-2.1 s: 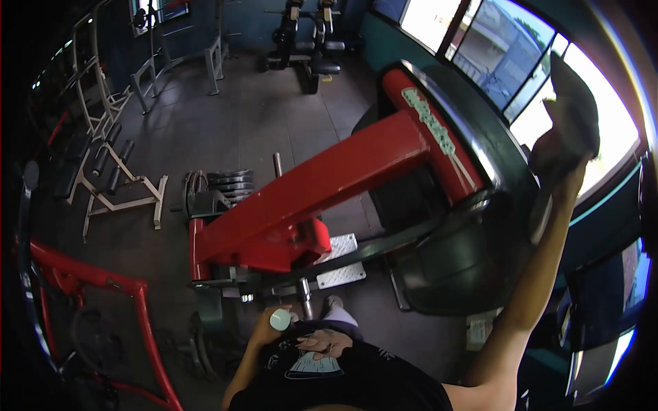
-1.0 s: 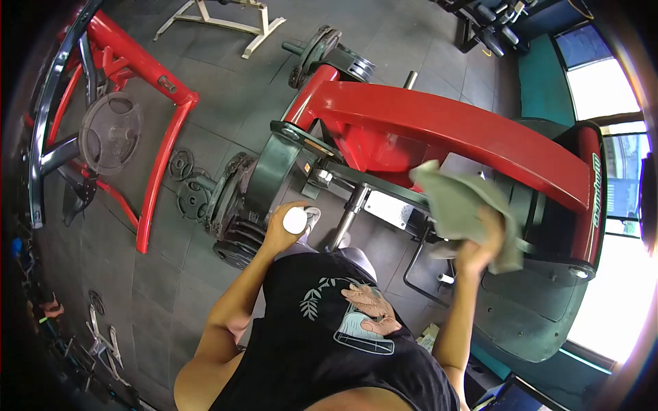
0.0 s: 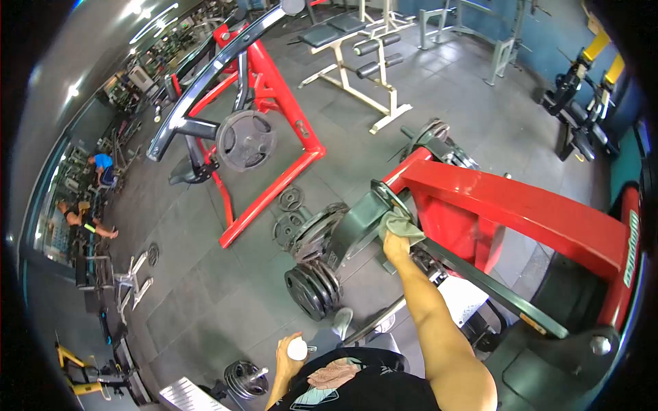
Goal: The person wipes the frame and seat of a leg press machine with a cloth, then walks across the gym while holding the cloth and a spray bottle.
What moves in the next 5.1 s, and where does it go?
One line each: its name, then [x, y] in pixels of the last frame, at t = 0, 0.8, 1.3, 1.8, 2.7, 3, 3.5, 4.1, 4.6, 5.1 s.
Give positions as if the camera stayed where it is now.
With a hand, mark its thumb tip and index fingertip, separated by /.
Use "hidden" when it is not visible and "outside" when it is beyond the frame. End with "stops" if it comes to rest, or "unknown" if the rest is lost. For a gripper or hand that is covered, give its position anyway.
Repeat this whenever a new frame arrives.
grey-green cloth: [400, 228] [376, 401] outside outside hidden [569, 383] [511, 337] [479, 375] [480, 392] [464, 387]
clear spray bottle with white top: [298, 349] [318, 359] outside outside outside outside outside outside outside outside
left hand: [309, 353]/[302, 335] [320, 371]/[333, 360] outside outside outside/[519, 409] outside outside outside outside outside
right hand: [384, 233]/[387, 226] outside/[412, 403] outside outside unknown

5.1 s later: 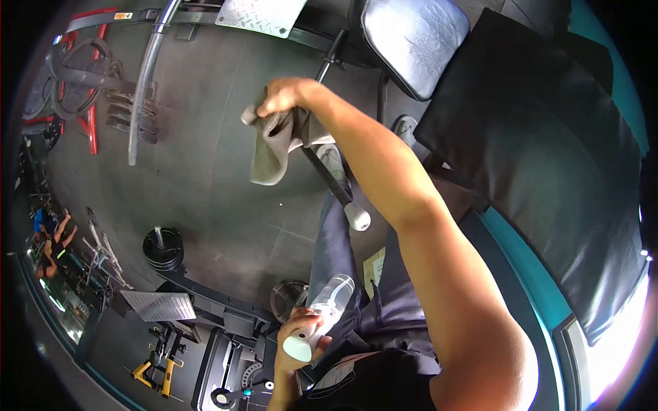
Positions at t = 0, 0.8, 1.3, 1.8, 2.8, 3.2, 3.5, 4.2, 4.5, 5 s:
grey-green cloth: [280, 136] [363, 99] outside outside outside [372, 83] [330, 201] [311, 95] [325, 91] [343, 195]
clear spray bottle with white top: [319, 317] [347, 293] [427, 208] [458, 191] [409, 243] [385, 284] [359, 302] [365, 285] [357, 286] [343, 314]
left hand: [330, 338]/[318, 319] [359, 314]/[345, 285] [444, 242]/[442, 198] [480, 220]/[473, 181] [440, 271]/[433, 234] [409, 315]/[407, 280] [380, 324]/[374, 301] [378, 308]/[370, 290] [371, 310]/[363, 294] [357, 327]/[352, 311]
right hand: [261, 111]/[276, 108] [364, 95]/[371, 84] [505, 4]/outside outside outside [401, 80]/[388, 80] [314, 181]/[328, 179] [301, 98]/[312, 80] [310, 92]/[319, 86] [349, 203]/[343, 206]

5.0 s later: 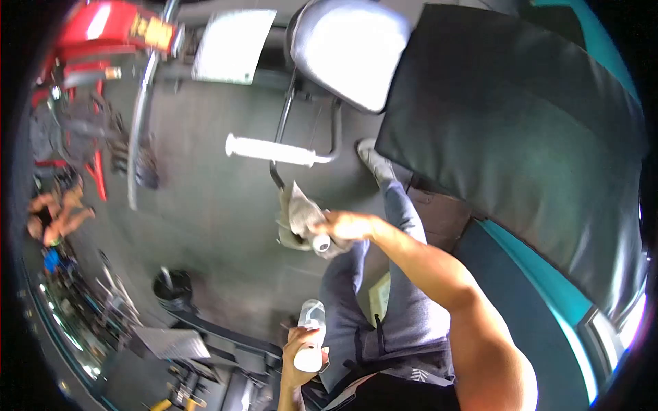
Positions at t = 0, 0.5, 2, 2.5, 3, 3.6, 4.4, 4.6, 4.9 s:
grey-green cloth: [306, 221] [552, 77] hidden hidden hidden hidden hidden hidden hidden
clear spray bottle with white top: [311, 336] [302, 384] outside [201, 383] [202, 331] [184, 333] [170, 332] [189, 333] [210, 346]
left hand: [328, 349]/[319, 332] [321, 386]/[308, 364] outside/[230, 401] [220, 385]/[184, 366] [226, 328]/[196, 300] [208, 316]/[176, 277] [210, 299]/[172, 245] [224, 304]/[180, 248] [248, 333]/[197, 278]
right hand: [310, 228]/[310, 232] [562, 117]/[523, 94] unknown

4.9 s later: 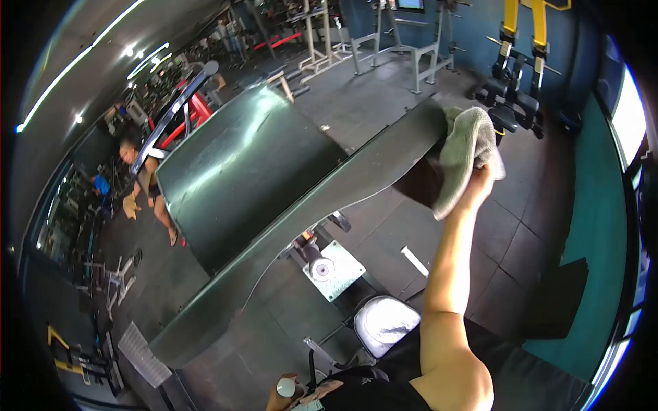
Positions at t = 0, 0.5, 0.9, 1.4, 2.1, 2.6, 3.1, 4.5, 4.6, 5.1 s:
grey-green cloth: [463, 156] [392, 258] [334, 262] [390, 223] [336, 259] [308, 276] [315, 260] [340, 256] [339, 243] [327, 263]
right hand: [480, 149]/[467, 133] [386, 262]/[382, 239] [336, 223]/[327, 220] [357, 216]/[352, 208] [300, 236]/[304, 236] [300, 237]/[305, 238] [301, 240]/[306, 242] [312, 269]/[315, 267] [309, 255]/[310, 248] [317, 255]/[314, 252]

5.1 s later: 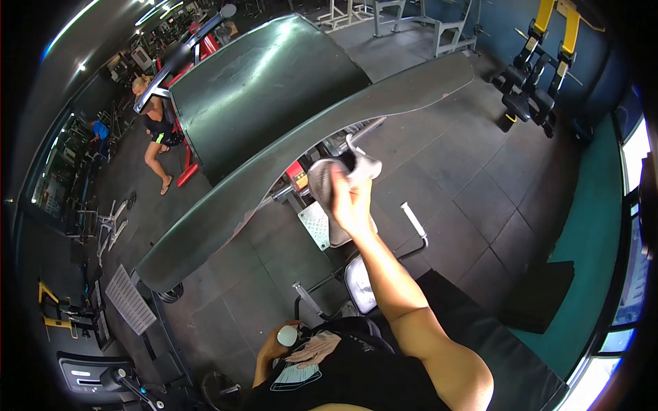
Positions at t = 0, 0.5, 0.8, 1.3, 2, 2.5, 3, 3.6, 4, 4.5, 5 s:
grey-green cloth: [343, 185] [339, 129] [406, 112] [327, 116] [269, 59] [314, 64] [261, 114] [542, 46] [399, 74] [405, 96] [406, 100]
clear spray bottle with white top: hidden hidden [285, 334] [288, 327] [279, 326] [273, 325] [274, 330] [272, 331] [275, 333] [279, 331] [280, 330]
right hand: [335, 175]/[330, 173] [334, 117]/[355, 100] [376, 68]/[399, 79] [283, 99]/[326, 110] [220, 48]/[241, 43] [267, 60]/[286, 35] [244, 134]/[275, 133] unknown

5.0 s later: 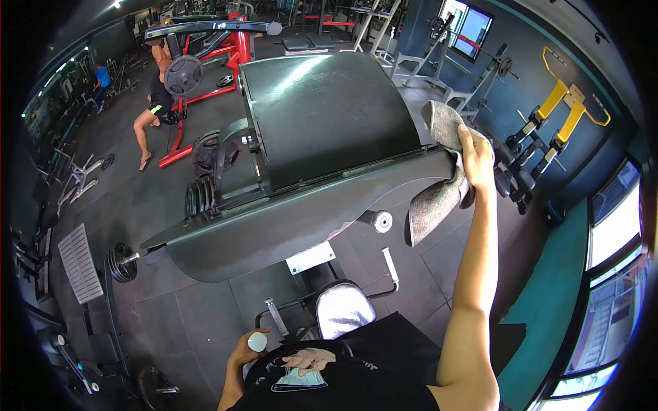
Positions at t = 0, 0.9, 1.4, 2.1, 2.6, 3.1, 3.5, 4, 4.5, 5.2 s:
grey-green cloth: [448, 166] [445, 181] [453, 181] [442, 181] [456, 165] [435, 173] [277, 240] [310, 235] [274, 259] [203, 282]
clear spray bottle with white top: [258, 342] [259, 342] [259, 342] [265, 338] [262, 341] [258, 343] [242, 347] [213, 356] [196, 357] [191, 351]
left hand: [266, 353]/[267, 334] [268, 352]/[269, 333] [267, 353]/[269, 333] [271, 349]/[273, 331] [271, 350]/[272, 332] [267, 354]/[268, 336] [250, 360]/[253, 340] [220, 368]/[222, 350] [202, 369]/[206, 353] [198, 363]/[201, 347]
right hand: [462, 128]/[460, 136] [432, 144]/[446, 133] [466, 134]/[467, 133] [442, 195]/[455, 175] [456, 117]/[462, 128] [455, 155]/[453, 147] [257, 265]/[274, 242] [303, 173]/[324, 173] [272, 190]/[296, 192] [193, 255]/[205, 228]

